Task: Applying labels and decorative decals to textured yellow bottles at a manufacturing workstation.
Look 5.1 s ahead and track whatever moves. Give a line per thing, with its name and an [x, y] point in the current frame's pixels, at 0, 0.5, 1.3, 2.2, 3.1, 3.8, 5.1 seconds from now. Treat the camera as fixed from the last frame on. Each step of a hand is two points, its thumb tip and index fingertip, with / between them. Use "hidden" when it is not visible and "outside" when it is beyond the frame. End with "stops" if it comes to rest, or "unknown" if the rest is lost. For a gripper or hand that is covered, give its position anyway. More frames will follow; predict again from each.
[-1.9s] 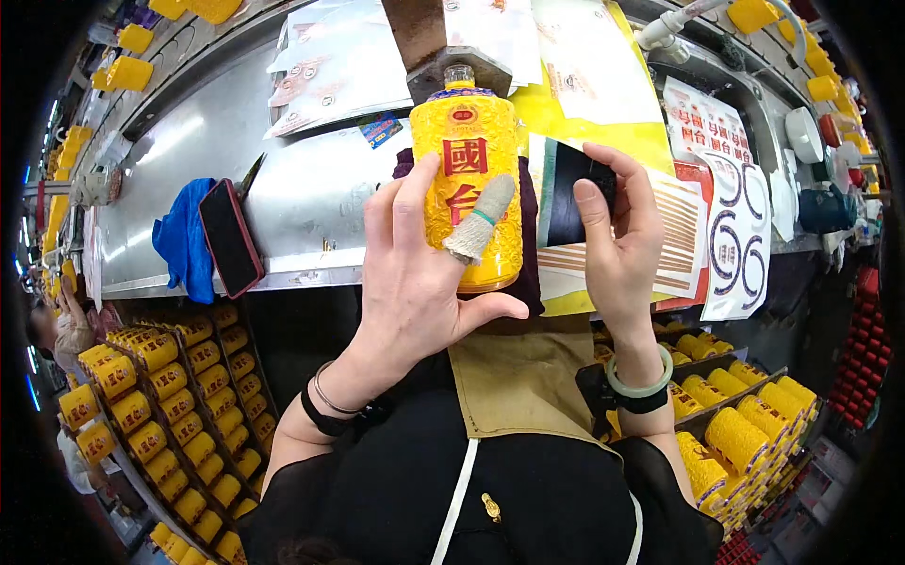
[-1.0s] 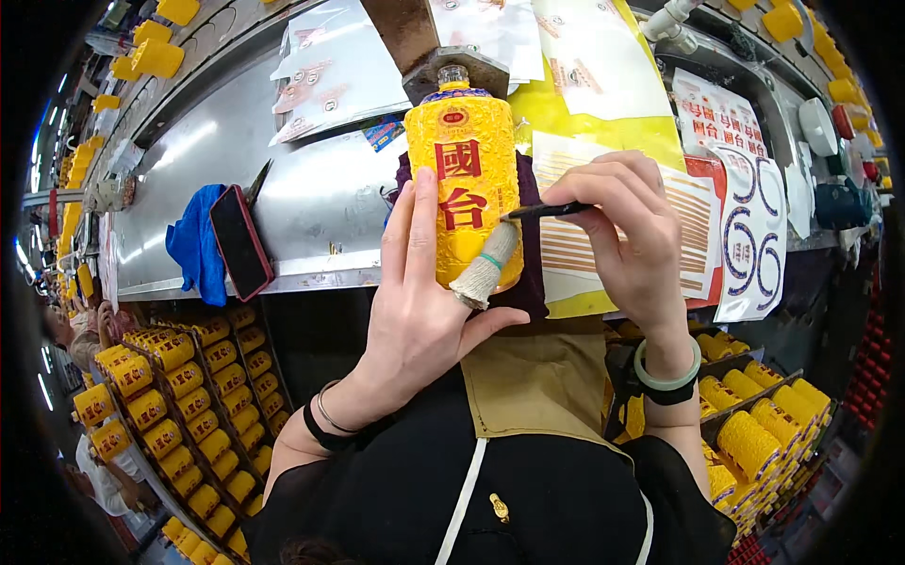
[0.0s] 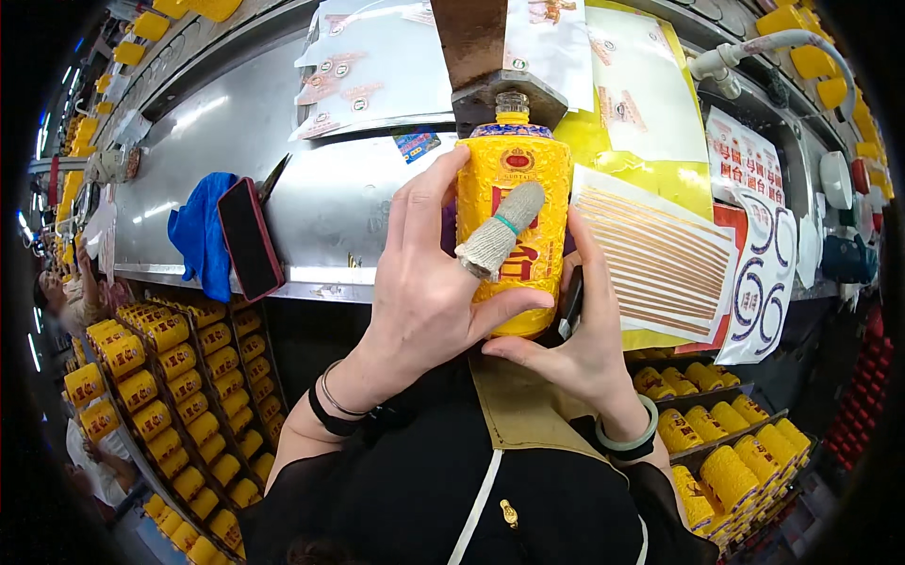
black squeegee with green edge: [571, 301] [574, 300] [573, 297] [483, 305] [643, 244] [594, 305] [592, 303]
left hand: [541, 298]/[518, 199] [534, 294]/[519, 200] [513, 317]/[510, 228] [404, 322]/[411, 233] [367, 94]/[374, 59] [494, 296]/[446, 241] [507, 316]/[453, 210]
right hand: [488, 350]/[568, 215] [490, 348]/[568, 217] [489, 344]/[567, 215] [536, 315]/[496, 282] [651, 257]/[678, 209] [530, 304]/[578, 230] [528, 308]/[573, 219]

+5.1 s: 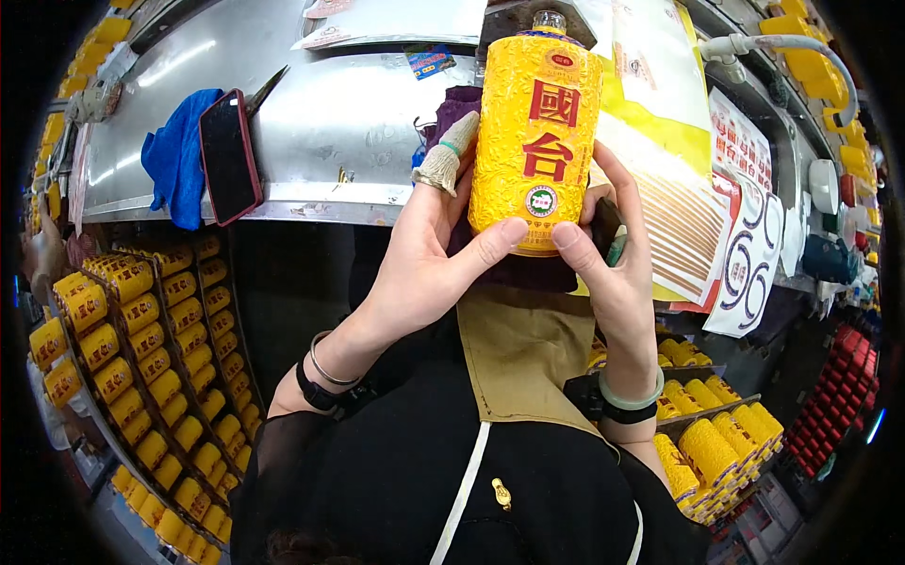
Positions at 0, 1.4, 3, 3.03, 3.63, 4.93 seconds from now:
black squeegee with green edge: [609, 233] hidden [628, 210] [623, 207] [588, 177] [560, 269]
round green-white emblem decal: [540, 202] [543, 202] [542, 203] [540, 203] [537, 200] [575, 203]
left hand: [526, 232]/[471, 122] [537, 245]/[476, 125] [532, 244]/[473, 126] [532, 243]/[473, 126] [534, 240]/[472, 128] [512, 241]/[487, 152]

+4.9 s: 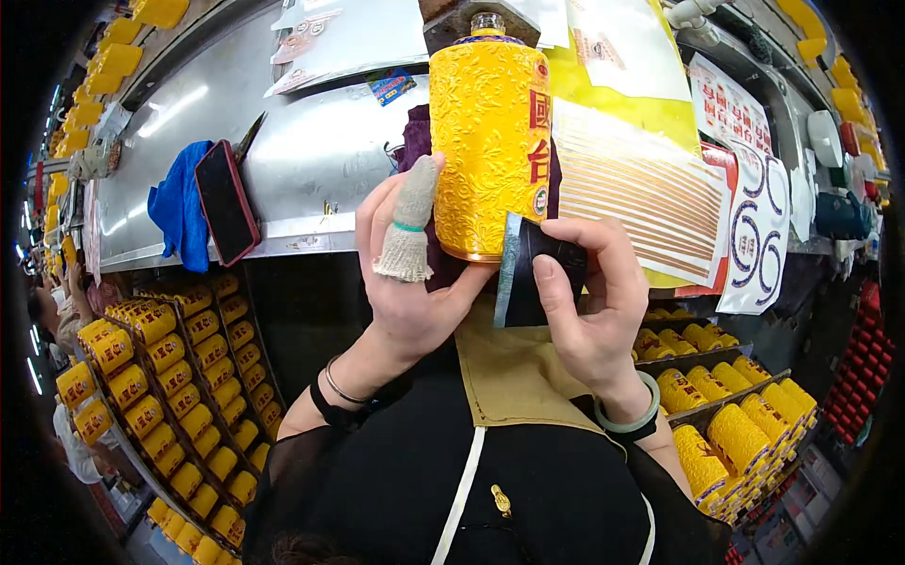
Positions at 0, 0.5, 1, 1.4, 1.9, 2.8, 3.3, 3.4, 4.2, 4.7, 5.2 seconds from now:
black squeegee with green edge: [534, 271] [584, 219] [460, 168] [462, 204] [545, 168] [552, 270] [552, 280] [546, 282] [577, 245] [586, 256] [601, 258]
round green-white emblem decal: [540, 202] [513, 204] [501, 208] [489, 200] [474, 191] [483, 193] [530, 197] [539, 198] [543, 198] [526, 196] [515, 197]
left hand: [488, 249]/[437, 168] [476, 245]/[420, 164] [465, 245]/[408, 165] [458, 246]/[411, 157] [470, 234]/[411, 151] [461, 242]/[448, 209] [483, 238]/[435, 178] [484, 241]/[444, 184] [499, 240]/[439, 164] [485, 239]/[432, 162] [482, 245]/[485, 225]
right hand: [538, 262]/[550, 231] [574, 231]/[577, 176] [490, 171]/[463, 140] [487, 206]/[470, 180] [552, 176]/[550, 160] [562, 251]/[575, 221] [560, 257]/[567, 242] [552, 258]/[560, 242] [509, 237]/[552, 196] [515, 245]/[553, 195] [572, 213]/[567, 189]

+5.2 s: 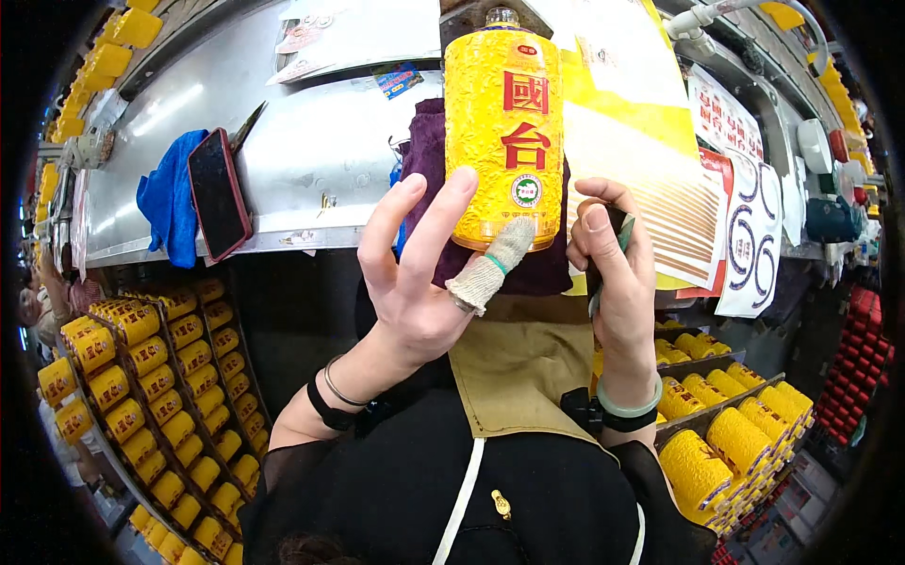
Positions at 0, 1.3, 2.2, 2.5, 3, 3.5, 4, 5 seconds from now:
black squeegee with green edge: [611, 254] [495, 85] [546, 17] [482, 182] [538, 89] [583, 231] [582, 234] [602, 217]
round green-white emblem decal: [526, 191] [517, 191] [479, 190] [492, 190] [515, 190] [510, 190] [469, 187] [488, 188]
left hand: [491, 241]/[497, 217] [513, 249]/[428, 137] [471, 228]/[430, 140] [478, 239]/[443, 157] [478, 237]/[439, 153] [470, 242]/[473, 213] [459, 235]/[448, 205] [468, 230]/[444, 155]
right hand: [583, 208]/[575, 187] [518, 90]/[516, 47] [559, 31]/[560, 1] [510, 178]/[491, 150] [544, 91]/[550, 45] [595, 209]/[608, 193] [594, 217]/[604, 203] [613, 213]/[627, 167]

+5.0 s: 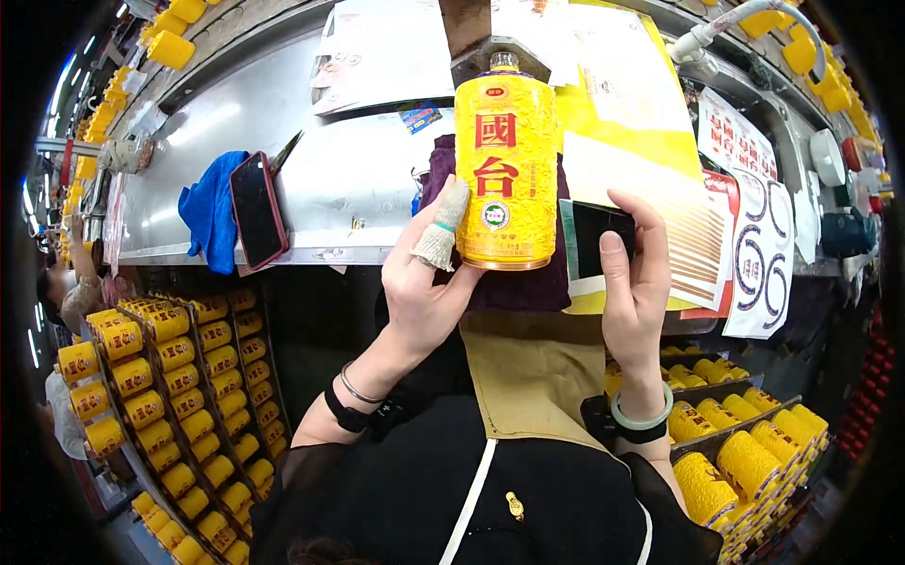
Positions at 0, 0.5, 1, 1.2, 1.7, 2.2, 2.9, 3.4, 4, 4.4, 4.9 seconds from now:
black squeegee with green edge: [595, 240] [541, 162] [524, 112] [486, 257] [517, 280] [660, 194] [673, 221] [652, 163] [635, 125] [626, 109] [640, 107]
round green-white emblem decal: [495, 215] [524, 217] [496, 217] [490, 218] [507, 217] hidden hidden hidden hidden hidden hidden
left hand: [479, 252]/[455, 186] [490, 253]/[448, 183] [479, 258]/[435, 184] [473, 258]/[440, 183] [473, 253]/[447, 194] [496, 256]/[445, 176] [492, 260]/[448, 181] [486, 258]/[442, 184] [488, 259]/[446, 185] [490, 260]/[450, 188] [497, 261]/[456, 188]
right hand: [605, 236]/[618, 193] [567, 195]/[549, 162] [565, 142]/[544, 117] [520, 246]/[501, 217] [546, 283]/[546, 245] [653, 202]/[687, 176] [599, 240]/[638, 201] [641, 135]/[614, 93] [629, 124]/[600, 92] [638, 116]/[610, 82] [648, 112]/[631, 84]

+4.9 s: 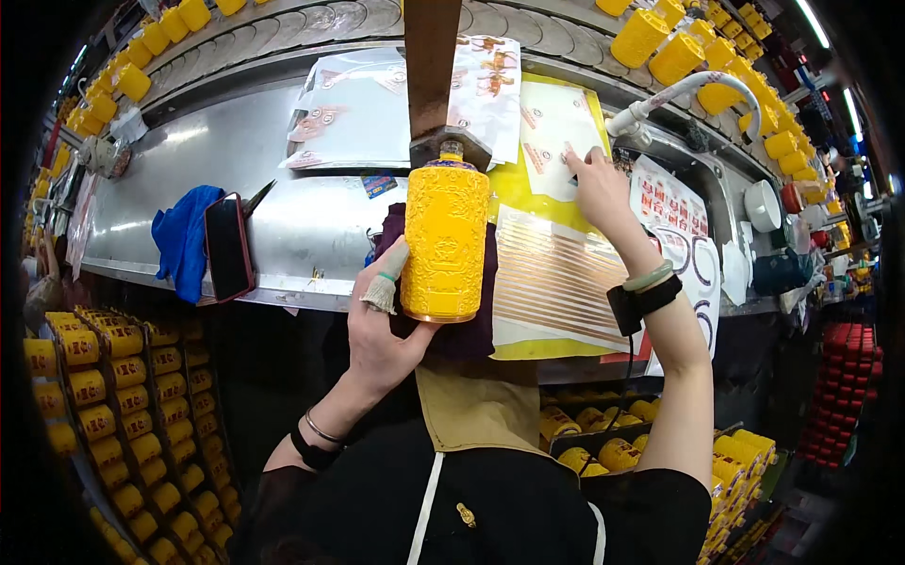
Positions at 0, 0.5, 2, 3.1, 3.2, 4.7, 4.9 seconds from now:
black squeegee with green edge: [575, 177] [552, 111] hidden [601, 217] [589, 227] [514, 265] [517, 264]
brown horse decal: hidden hidden [623, 154] [546, 215] [536, 222] [458, 230] [458, 232]
left hand: [437, 313]/[405, 251] [434, 311]/[406, 248] [433, 308]/[405, 245] [469, 330]/[421, 221] [448, 325]/[398, 219] [432, 223]/[418, 182] [431, 226]/[418, 181]
right hand: [582, 182]/[570, 156] [554, 115]/[538, 100] [624, 143]/[639, 144] [609, 207]/[603, 201] [574, 219]/[569, 210] [478, 232]/[497, 200] [479, 233]/[498, 200]

